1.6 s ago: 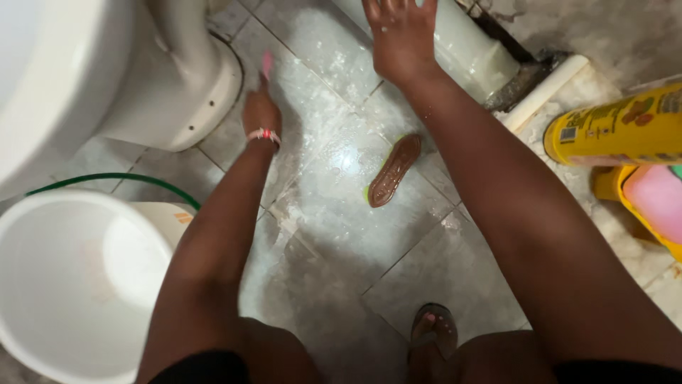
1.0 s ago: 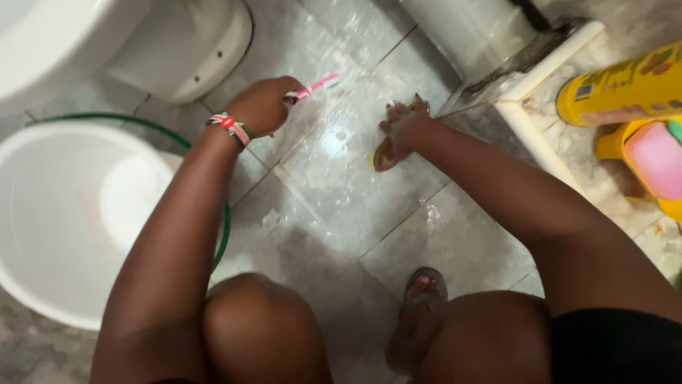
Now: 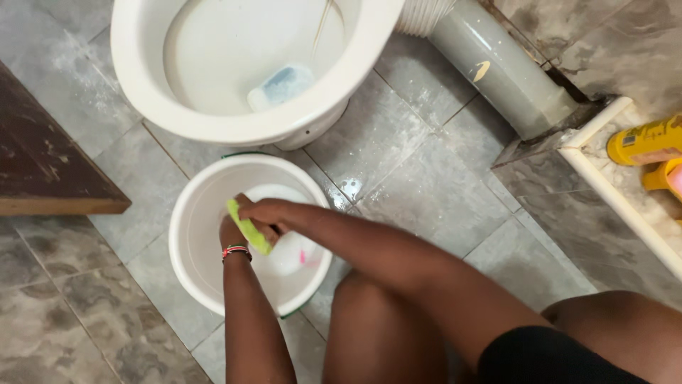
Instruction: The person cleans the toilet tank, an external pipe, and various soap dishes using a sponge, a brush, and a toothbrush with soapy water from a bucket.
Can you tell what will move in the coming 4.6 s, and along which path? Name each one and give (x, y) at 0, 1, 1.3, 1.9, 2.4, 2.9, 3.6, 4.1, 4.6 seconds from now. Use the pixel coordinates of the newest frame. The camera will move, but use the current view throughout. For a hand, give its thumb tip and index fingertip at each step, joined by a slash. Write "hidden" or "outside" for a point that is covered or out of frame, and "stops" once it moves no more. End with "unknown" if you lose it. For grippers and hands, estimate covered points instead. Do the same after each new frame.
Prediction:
brown scrub brush with green bristles: (250, 225) (279, 215) (294, 216) (380, 199) (416, 207) (453, 214) (444, 206) (431, 206) (432, 216)
white bucket with green handle: (252, 235) (252, 235) (254, 223) (361, 193) (481, 195) (471, 197) (486, 205) stops
left hand: (245, 212)/(243, 213) (249, 190)/(254, 184) (260, 202)/(262, 203) (371, 186)/(373, 186) (454, 211)/(450, 210) (434, 187)/(428, 185) (424, 181)/(418, 184) (465, 178)/(463, 185) (414, 183)/(408, 187)
right hand: (241, 212)/(246, 225) (269, 212)/(268, 212) (286, 212)/(285, 208) (371, 184)/(378, 184) (464, 194)/(478, 194) (458, 193)/(453, 198) (452, 184)/(444, 191) (449, 179)/(439, 185) (445, 196)/(444, 205)

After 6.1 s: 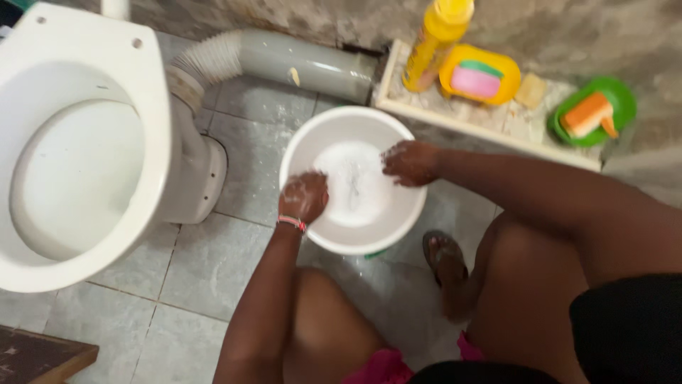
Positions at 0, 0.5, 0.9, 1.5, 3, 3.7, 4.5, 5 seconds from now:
yellow soap dish: (480, 76) (480, 76) (480, 76) (483, 78) (509, 53) (498, 76) (469, 109) (515, 44)
pink soap bar: (475, 82) (475, 82) (475, 82) (475, 82) (487, 62) (479, 81) (455, 112) (472, 100)
teal soap bar: (482, 68) (482, 68) (482, 68) (482, 68) (530, 41) (564, 48) (533, 100) (533, 100)
left hand: (324, 186)/(322, 173) (324, 192)/(322, 183) (370, 151)/(370, 142) (439, 95)/(451, 103) (467, 74)/(464, 74) (453, 84)/(454, 80) (438, 108)/(439, 109) (505, 75)/(487, 67)
right hand: (397, 182)/(387, 172) (372, 177)/(369, 164) (424, 142)/(427, 135) (518, 83)/(522, 90) (551, 26)/(536, 33) (569, 36)/(566, 37) (527, 51)/(522, 53) (502, 45)/(478, 53)

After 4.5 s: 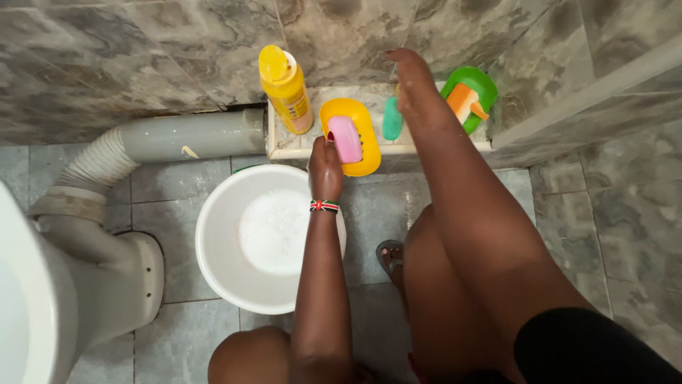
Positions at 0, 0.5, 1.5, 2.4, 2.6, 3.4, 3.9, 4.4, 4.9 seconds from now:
yellow soap dish: (351, 137) (354, 73) (324, 81) (335, 218) stops
green soap dish: (468, 99) (468, 99) (468, 99) (468, 99) (468, 99) (457, 95) (460, 94) (451, 96) (449, 99)
pink soap bar: (344, 140) (352, 126) (371, 93) (382, 104) (376, 100) stops
orange and white soap bar: (460, 103) (460, 103) (460, 103) (460, 103) (460, 103) (452, 97) (455, 98) (445, 98) (443, 102)
small orange soap sliver: (480, 111) (480, 111) (480, 111) (480, 111) (480, 111) (472, 102) (471, 101) (458, 104) (455, 108)
left hand: (328, 141)/(332, 139) (365, 98)/(349, 94) (328, 105)/(310, 100) (386, 93)/(377, 92) (373, 102)/(358, 92) (434, 107)/(417, 89) (400, 142)/(387, 126) (425, 119)/(408, 113) (415, 125)/(401, 121)
right hand: (392, 56)/(393, 55) (366, 60)/(351, 72) (383, 53)/(353, 71) (414, 61)/(401, 84) (449, 60)/(440, 69) (472, 96)/(463, 101) (472, 94)/(483, 105) (451, 100)/(468, 108) (446, 115)/(456, 122)

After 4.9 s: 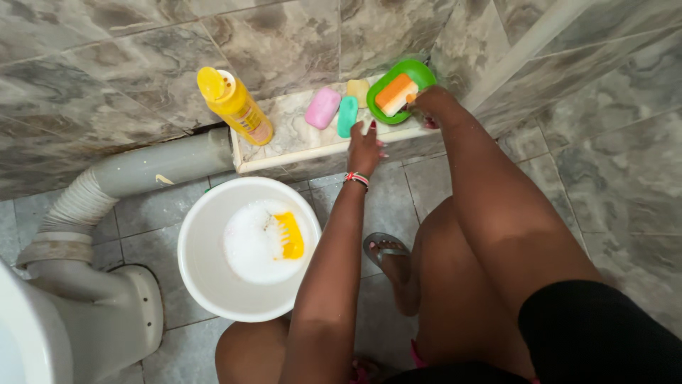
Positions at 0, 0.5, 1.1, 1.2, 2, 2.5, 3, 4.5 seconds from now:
green soap dish: (401, 92) (396, 90) (390, 91) (394, 91) (370, 79) (377, 65) (372, 69) (272, 244)
orange and white soap bar: (395, 95) (392, 94) (386, 95) (390, 94) (369, 81) (374, 58) (377, 68) (374, 96)
small orange soap sliver: (411, 98) (400, 76) (349, 107) (340, 113) stops
left hand: (373, 122)/(362, 120) (369, 116)/(361, 112) (333, 99)/(333, 89) (331, 100)/(331, 88) (355, 88)/(344, 79) (390, 97)/(379, 63) (380, 100)/(367, 60) (323, 109)/(325, 101)
right hand: (405, 107)/(416, 111) (403, 93)/(402, 98) (396, 83)/(411, 74) (412, 85)/(436, 73) (392, 87)/(384, 87) (391, 49)/(361, 53) (384, 48)/(351, 51) (360, 78)/(356, 81)

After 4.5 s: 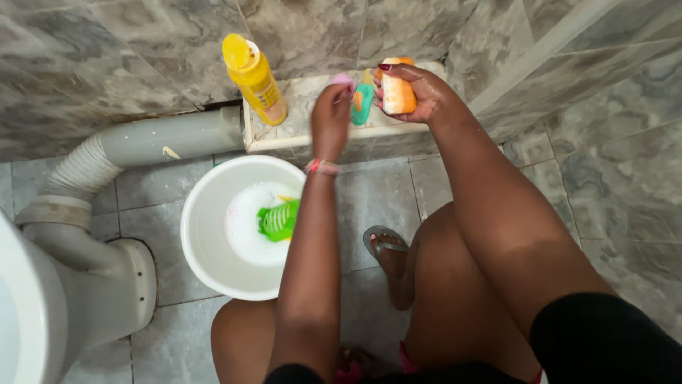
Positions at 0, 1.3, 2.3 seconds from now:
pink soap bar: (340, 87) (340, 87) (340, 104)
orange and white soap bar: (397, 86) (395, 91) (403, 106)
left hand: (344, 96)/(345, 89) (373, 110)/(373, 103) (318, 131)/(311, 116)
right hand: (384, 68)/(379, 72) (423, 70)/(410, 91) (349, 65)/(361, 79)

